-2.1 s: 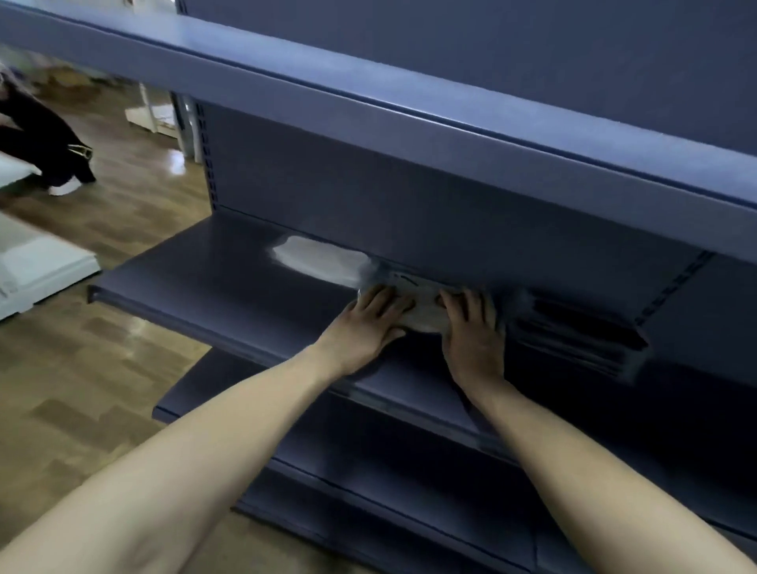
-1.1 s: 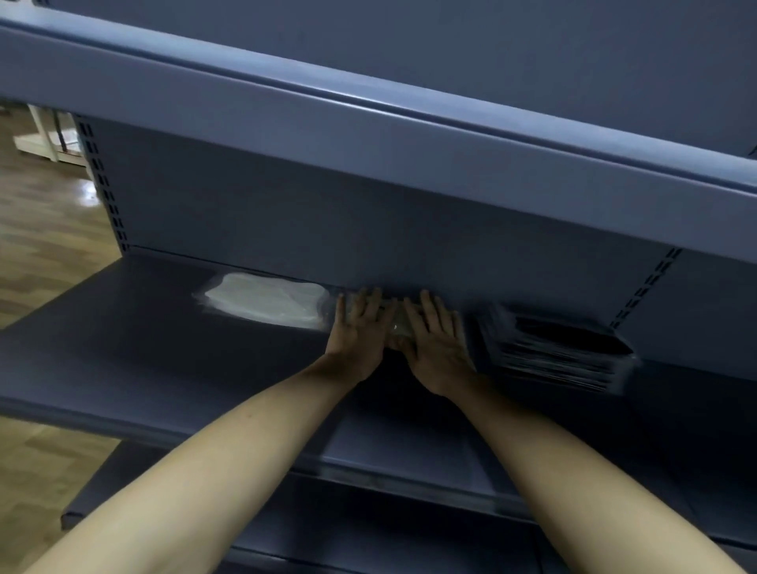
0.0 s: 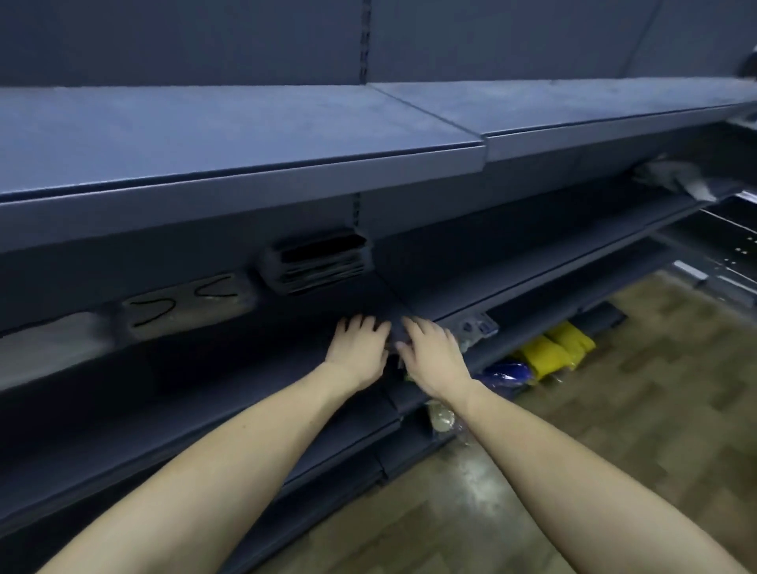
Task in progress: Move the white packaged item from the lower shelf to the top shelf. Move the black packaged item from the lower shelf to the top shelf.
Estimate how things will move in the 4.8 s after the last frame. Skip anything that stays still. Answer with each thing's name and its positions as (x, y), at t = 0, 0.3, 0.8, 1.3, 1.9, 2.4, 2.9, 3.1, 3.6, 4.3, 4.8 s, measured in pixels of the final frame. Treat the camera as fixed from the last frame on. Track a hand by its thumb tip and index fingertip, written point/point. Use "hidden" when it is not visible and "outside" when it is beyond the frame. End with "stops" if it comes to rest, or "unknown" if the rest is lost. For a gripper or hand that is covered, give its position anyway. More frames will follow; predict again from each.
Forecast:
left hand: (386, 349)/(387, 322) (509, 355)/(506, 326) (629, 352)/(620, 334) (717, 298)/(712, 289) (749, 270)/(743, 263) (733, 221)/(732, 203) (712, 202)/(704, 187) (711, 201)/(700, 189) (705, 193)/(702, 190) (670, 196)/(651, 194) (676, 194)/(659, 191)
right hand: (399, 343)/(404, 318) (520, 349)/(523, 325) (646, 355)/(647, 339) (733, 308)/(736, 300) outside (741, 229)/(742, 220) (718, 188)/(707, 182) (706, 191)/(694, 187) (707, 193)/(696, 184) (678, 195)/(658, 194) (673, 189)/(673, 174)

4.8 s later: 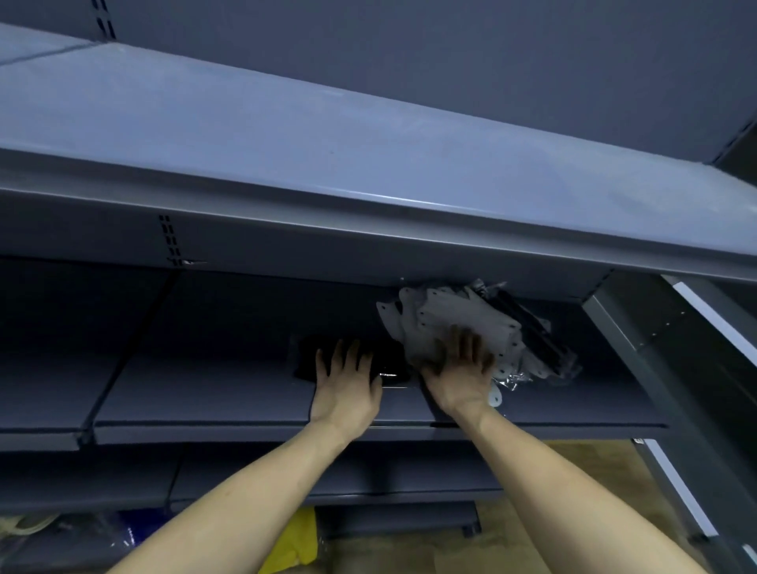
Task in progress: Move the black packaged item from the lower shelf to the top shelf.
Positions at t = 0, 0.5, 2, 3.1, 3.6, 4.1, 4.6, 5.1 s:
bundle of black packaged masks: (351, 360) (343, 369) (320, 361) (359, 375) (355, 383) stops
cream packaged mask with black loops: hidden hidden hidden hidden hidden hidden (415, 346) (399, 342)
left hand: (378, 375)/(369, 350) (372, 374)/(353, 335) (382, 378)/(390, 340) (344, 361)/(343, 336) (389, 372)/(400, 347) (401, 359)/(406, 337) (400, 357)/(375, 305) (359, 325)/(363, 306)
right hand: (421, 359)/(456, 327) (429, 367)/(420, 351) (435, 378)/(424, 356) (346, 391)/(359, 349) (428, 365)/(428, 347) (433, 362)/(433, 345) (452, 346)/(445, 345) (395, 376)/(408, 326)

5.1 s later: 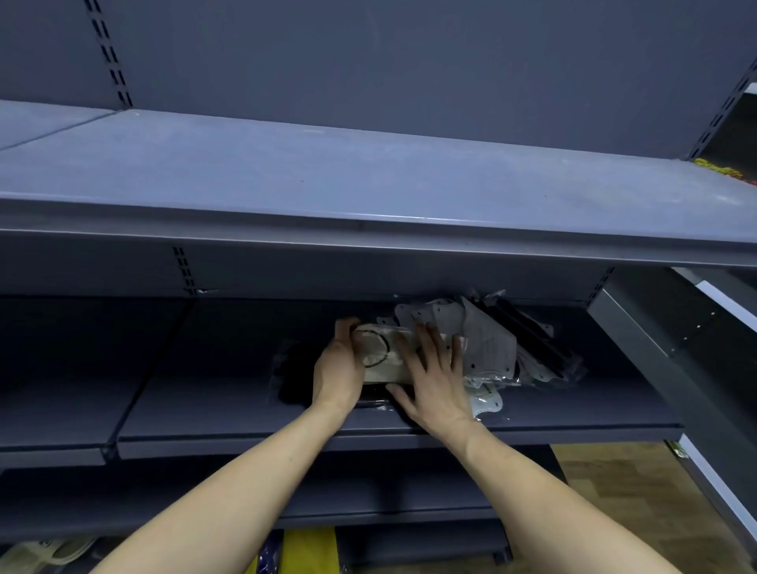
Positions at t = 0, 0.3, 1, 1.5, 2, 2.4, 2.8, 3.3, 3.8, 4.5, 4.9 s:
bundle of black packaged masks: (305, 379) (305, 379) (298, 400) (320, 390) stops
cream packaged mask with black loops: (396, 354) (389, 367) (323, 326) (323, 326) (323, 326) (323, 326) (323, 326) (323, 326) (323, 326) (323, 326) hidden
cream packaged mask with black loops: hidden hidden hidden hidden hidden hidden hidden hidden (391, 346) (375, 359) (332, 334)
left hand: (353, 338)/(356, 320) (361, 366)/(325, 333) (348, 422)/(325, 367) (354, 409)/(342, 368) (388, 402)/(368, 363) (426, 395)/(425, 363) (423, 394)/(422, 351) (406, 368)/(413, 339) (371, 348)/(379, 335) (347, 348)/(340, 322) (339, 349)/(316, 321)
right hand: (392, 386)/(402, 337) (402, 375)/(385, 357) (350, 360)/(355, 349) (353, 363)/(352, 360) (408, 374)/(417, 339) (442, 381)/(452, 352) (444, 382)/(440, 375) (447, 383)/(446, 367) (446, 357)/(465, 333) (412, 375)/(397, 344) (380, 353)/(378, 316)

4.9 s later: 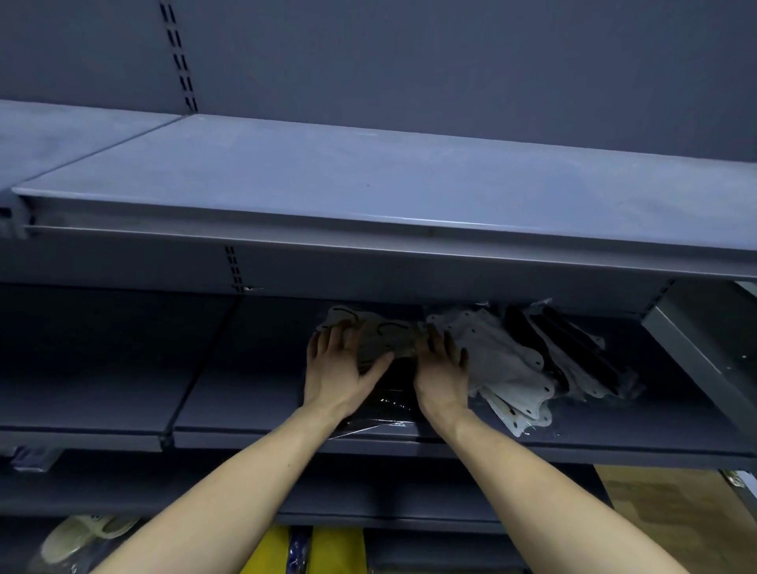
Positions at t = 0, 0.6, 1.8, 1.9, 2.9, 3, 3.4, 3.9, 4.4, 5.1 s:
cream packaged mask with black loops: (378, 337) (359, 328) (350, 336) (350, 336) (350, 336) (350, 336) hidden hidden hidden hidden
cream packaged mask with black loops: hidden hidden hidden hidden (457, 344) (437, 334) (374, 331) (361, 335) stops
left hand: (386, 353)/(361, 324) (346, 338)/(337, 301) (409, 362)/(414, 331) (427, 374)/(436, 341) (456, 340)/(429, 306) (450, 349)/(423, 304) (352, 351)/(363, 321) (359, 346)/(344, 329) (430, 374)/(433, 338) (436, 316)/(423, 331)
right hand: (423, 358)/(421, 321) (380, 340)/(382, 328) (447, 362)/(488, 342) (457, 371)/(486, 350) (482, 370)/(476, 328) (468, 359)/(465, 322) (406, 339)/(397, 301) (420, 354)/(443, 322) (469, 371)/(463, 357) (458, 381)/(470, 330)

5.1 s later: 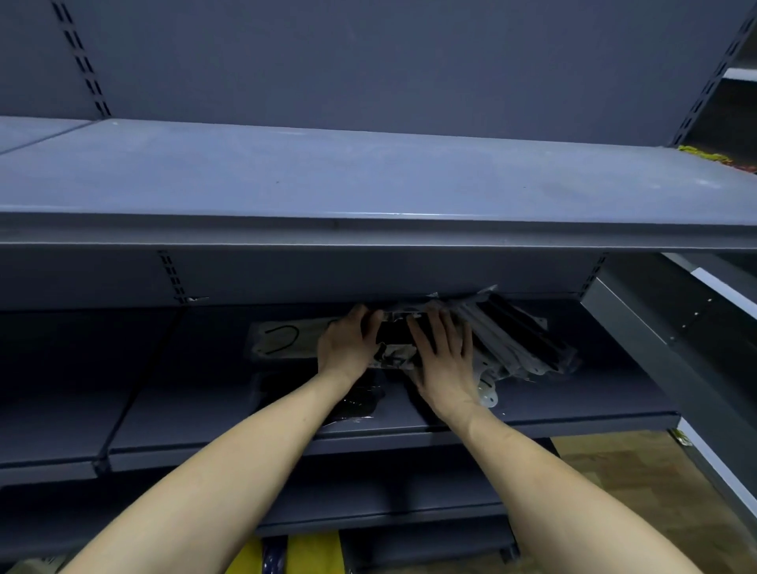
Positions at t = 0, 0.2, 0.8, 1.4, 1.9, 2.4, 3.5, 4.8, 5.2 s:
bundle of black packaged masks: (319, 396) (319, 396) (328, 399) (322, 413) (299, 445) (208, 499) outside outside outside
black packaged mask: (399, 333) (382, 345) (334, 393) hidden hidden hidden hidden hidden hidden
left hand: (377, 310)/(368, 326) (361, 320)/(356, 314) (328, 383)/(318, 376) (335, 457)/(329, 378) (280, 465)/(296, 395) (174, 501)/(189, 430) outside outside outside
right hand: (407, 372)/(415, 321) (414, 369)/(402, 324) (324, 423)/(336, 367) (326, 442)/(342, 369) (340, 454)/(332, 397) (295, 471)/(258, 417) outside outside outside

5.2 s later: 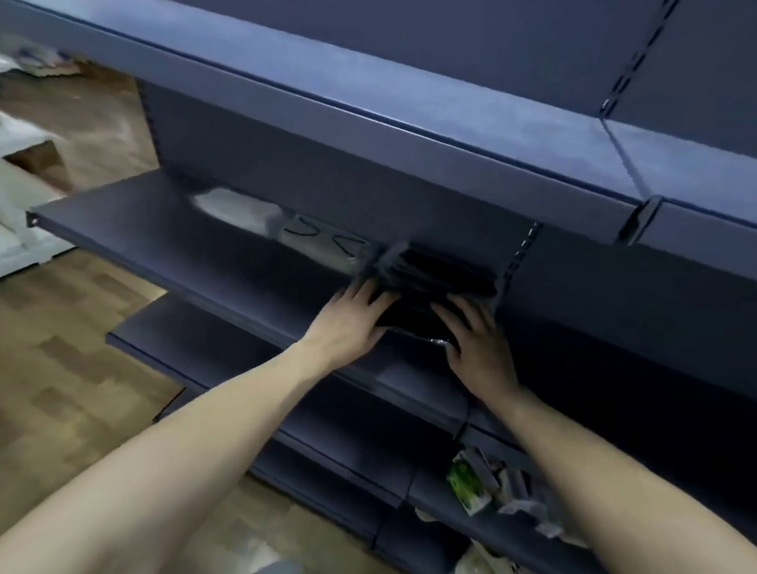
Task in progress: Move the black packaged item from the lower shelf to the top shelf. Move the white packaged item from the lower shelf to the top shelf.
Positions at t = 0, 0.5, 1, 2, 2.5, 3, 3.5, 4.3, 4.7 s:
bundle of black packaged masks: (414, 317) (439, 265) (443, 263) (466, 273) hidden hidden hidden hidden hidden
left hand: (379, 329)/(391, 293) (425, 266)/(423, 241) (432, 274)/(438, 238) (684, 551)/(703, 511) outside outside outside outside outside
right hand: (448, 348)/(437, 304) (455, 282)/(467, 258) (448, 281)/(474, 252) outside outside unknown

